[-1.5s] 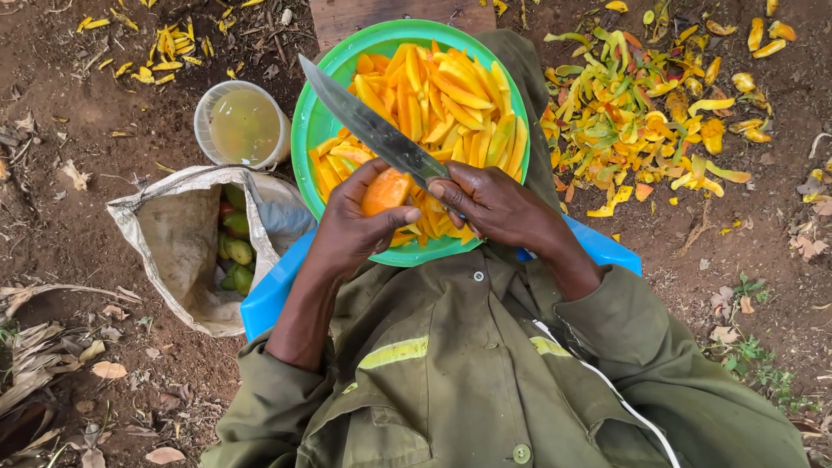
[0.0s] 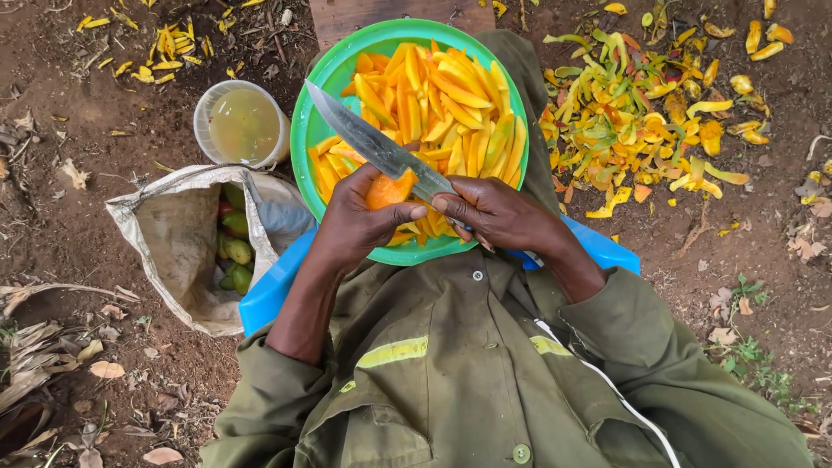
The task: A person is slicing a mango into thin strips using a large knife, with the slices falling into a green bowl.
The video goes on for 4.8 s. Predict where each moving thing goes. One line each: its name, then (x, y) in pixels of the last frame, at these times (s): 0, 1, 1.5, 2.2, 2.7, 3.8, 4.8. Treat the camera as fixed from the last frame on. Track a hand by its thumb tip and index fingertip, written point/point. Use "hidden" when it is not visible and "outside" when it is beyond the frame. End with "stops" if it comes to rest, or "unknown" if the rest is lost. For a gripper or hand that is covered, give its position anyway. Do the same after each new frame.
large knife with blue handle: (400, 164) (405, 161) (424, 126) (394, 183) (394, 198) (399, 145) (434, 109)
peeled mango piece: (389, 191) (394, 190) (390, 181) (376, 179) (385, 169) (361, 175) (389, 163)
left hand: (428, 211)/(415, 164) (438, 198)/(421, 163) (371, 159)/(401, 143) (371, 192)/(374, 153) (390, 196)/(375, 151) (361, 206)/(348, 158) (360, 173)/(376, 147)
right hand: (437, 196)/(452, 221) (427, 194)/(448, 219) (434, 172)/(458, 188) (438, 200)/(429, 190) (439, 215)/(424, 191) (435, 183)/(423, 175) (421, 164)/(414, 133)

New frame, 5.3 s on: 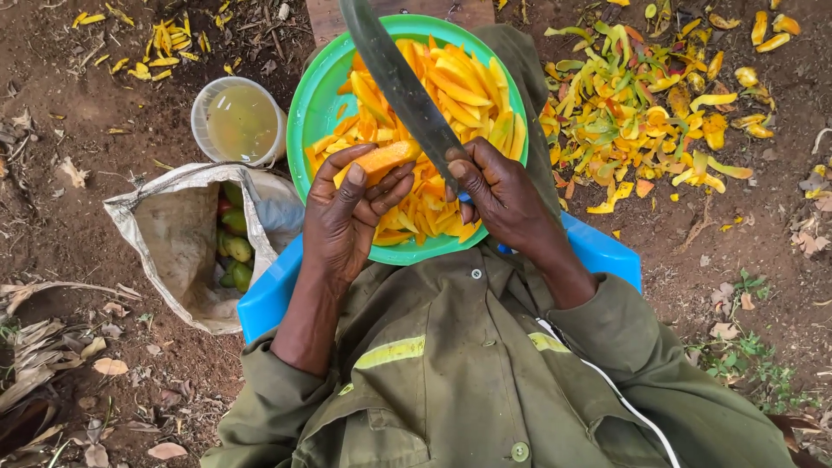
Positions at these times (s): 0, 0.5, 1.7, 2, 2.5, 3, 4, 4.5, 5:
large knife with blue handle: (422, 117) (429, 121) (410, 122) (408, 124) (402, 134) (394, 138) (386, 148) (379, 148) (371, 157)
peeled mango piece: (378, 162) (390, 169) (399, 169) (401, 166) (392, 168) (388, 169) (385, 174) (394, 156) (395, 155)
left hand: (359, 171)/(369, 150) (375, 175)/(384, 153) (396, 170)/(398, 147) (400, 168)/(400, 145) (393, 168)/(387, 147) (393, 167)/(381, 149) (395, 162)/(387, 140) (390, 157)/(385, 135) (393, 161)/(389, 134)
right hand: (458, 163)/(451, 176) (456, 168)/(441, 177) (440, 172)/(425, 180) (433, 174)/(429, 191) (431, 179)/(436, 202) (420, 184)/(431, 206) (414, 196)/(432, 215) (403, 195)/(421, 216) (399, 193)/(411, 211)

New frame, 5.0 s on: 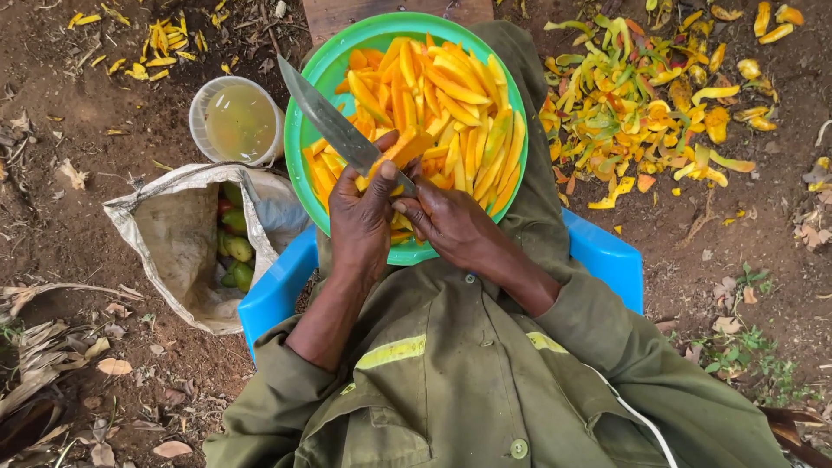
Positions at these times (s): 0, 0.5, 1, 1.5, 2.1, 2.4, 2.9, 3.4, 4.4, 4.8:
large knife with blue handle: (370, 159) (365, 164) (372, 169) (408, 126) (374, 138) (387, 124) (380, 123) (416, 103) (390, 159) (381, 179)
peeled mango piece: (395, 156) (390, 157) (386, 154) (383, 161) (342, 162) (300, 163) (318, 165) (385, 169) stops
left hand: (393, 162)/(389, 135) (384, 165)/(379, 143) (385, 164)/(392, 142) (366, 164)/(371, 134) (362, 156)/(332, 128) (301, 145)/(288, 124) (316, 152)/(313, 134) (401, 182)/(389, 152) (388, 175)/(383, 152) (375, 181)/(368, 155)
right hand: (399, 195)/(412, 213) (394, 199)/(411, 223) (403, 206)/(423, 231) (400, 199)/(404, 175) (383, 212)/(391, 190) (408, 184)/(419, 173) (409, 166)/(409, 129) (403, 144)/(404, 122) (442, 157)/(429, 137) (436, 201)/(414, 167)

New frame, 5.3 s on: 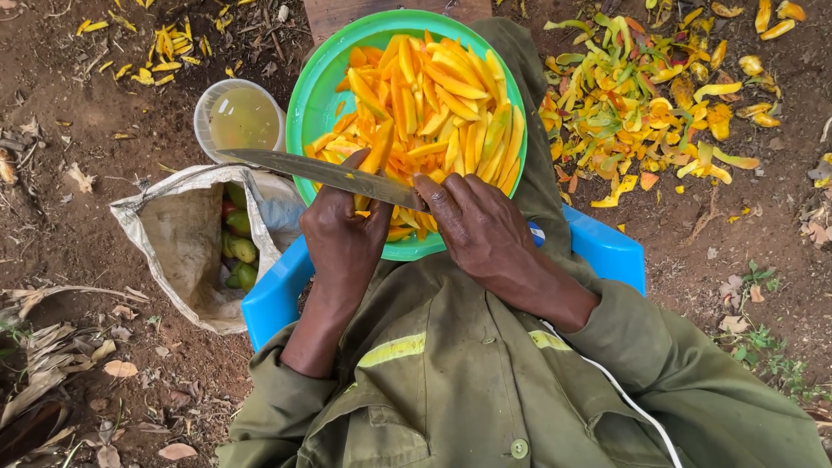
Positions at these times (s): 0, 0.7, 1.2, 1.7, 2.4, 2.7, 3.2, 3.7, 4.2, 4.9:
large knife with blue handle: (378, 189) (382, 181) (392, 170) (392, 141) (427, 99) (421, 123) (433, 127) (429, 123) (427, 118) (418, 127)
peeled mango piece: (373, 160) (370, 162) (366, 174) (388, 184) (382, 173) (383, 170) (394, 176) (402, 178) (409, 174) (408, 168)
left hand: (379, 177)/(361, 145) (369, 181)/(366, 186) (374, 180)/(367, 161) (396, 185)/(388, 165) (372, 187)/(382, 166) (361, 175)/(379, 158) (374, 186)/(389, 165) (384, 182)/(395, 160) (396, 179)/(409, 154) (391, 174)/(400, 148)
right hand: (434, 209)/(412, 176) (435, 201)/(429, 187) (437, 189)/(436, 183) (435, 164)/(432, 160) (436, 156)/(423, 159) (458, 167)/(448, 175) (470, 160)/(467, 180) (459, 163)/(461, 193) (447, 176)/(464, 182) (433, 174)/(450, 184)

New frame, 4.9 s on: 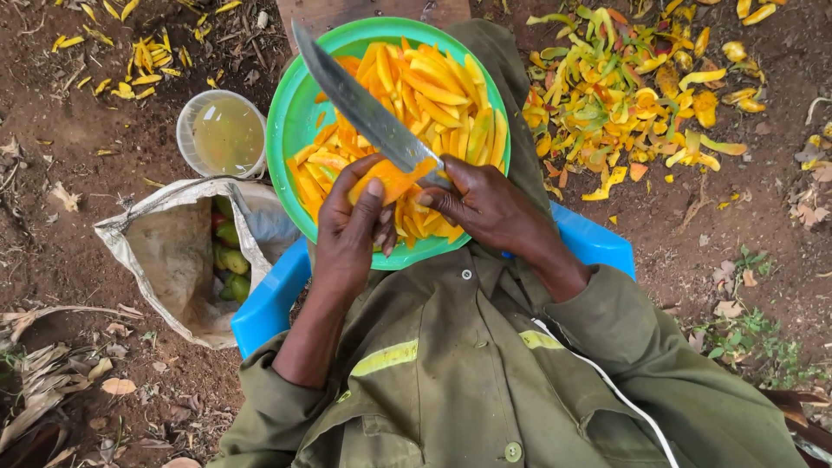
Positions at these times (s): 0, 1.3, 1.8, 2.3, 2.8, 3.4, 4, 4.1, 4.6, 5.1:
large knife with blue handle: (397, 140) (386, 138) (377, 155) (370, 149) (365, 141) (352, 141) (395, 116) (404, 110) (414, 115) (381, 151)
peeled mango piece: (390, 181) (386, 185) (376, 187) (357, 175) (314, 168) (290, 170) (366, 184) (369, 180) (367, 170) (369, 182)
left hand: (373, 188)/(381, 160) (383, 190)/(384, 157) (376, 187)/(375, 154) (344, 186)/(347, 157) (297, 194)/(301, 163) (271, 200)/(275, 163) (325, 192)/(374, 171) (329, 195)/(368, 168) (334, 191)/(357, 164) (354, 201)/(363, 163)
right hand: (414, 188)/(433, 196) (407, 182)/(423, 203) (396, 191)/(415, 214) (398, 187)/(417, 219) (388, 163)/(400, 215) (375, 134)/(363, 204) (387, 176)/(401, 162) (390, 170)/(412, 164) (405, 181)/(416, 130) (406, 186)/(423, 210)

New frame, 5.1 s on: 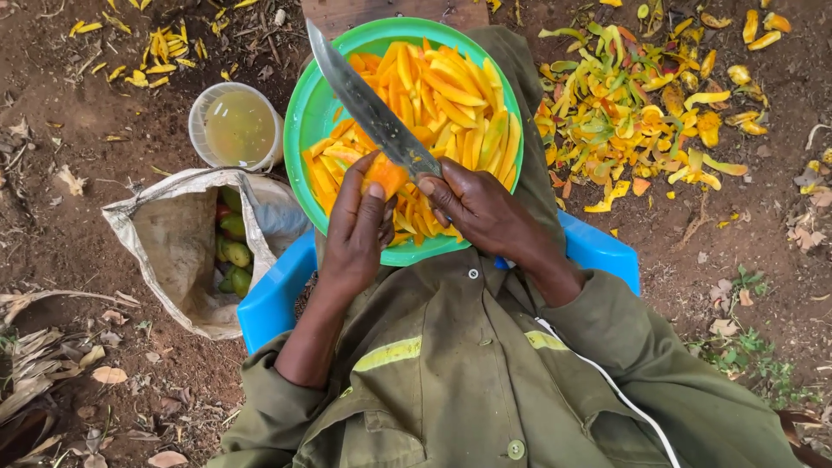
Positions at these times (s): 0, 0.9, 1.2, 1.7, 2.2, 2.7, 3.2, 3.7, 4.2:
large knife with blue handle: (400, 143) (402, 141) (405, 139) (467, 112) (467, 115) (411, 130) (387, 183) (389, 179) (381, 173)
peeled mango piece: (386, 174) (394, 172) (398, 170) (409, 156) (403, 154) (363, 151) (375, 159) (378, 158) (384, 159)
left hand: (371, 191)/(380, 156) (383, 183)/(393, 154) (386, 181)/(395, 153) (375, 180)/(391, 157) (402, 185)/(378, 129) (370, 163)/(370, 132) (387, 177)/(397, 196) (380, 184)/(388, 206) (387, 188)/(399, 190)
right hand: (424, 179)/(438, 204) (418, 179)/(432, 207) (420, 173)/(432, 203) (438, 157)/(446, 129) (436, 143)/(437, 130) (430, 191)/(434, 170) (434, 195)/(405, 160) (429, 187)/(427, 164) (414, 181)/(422, 166)

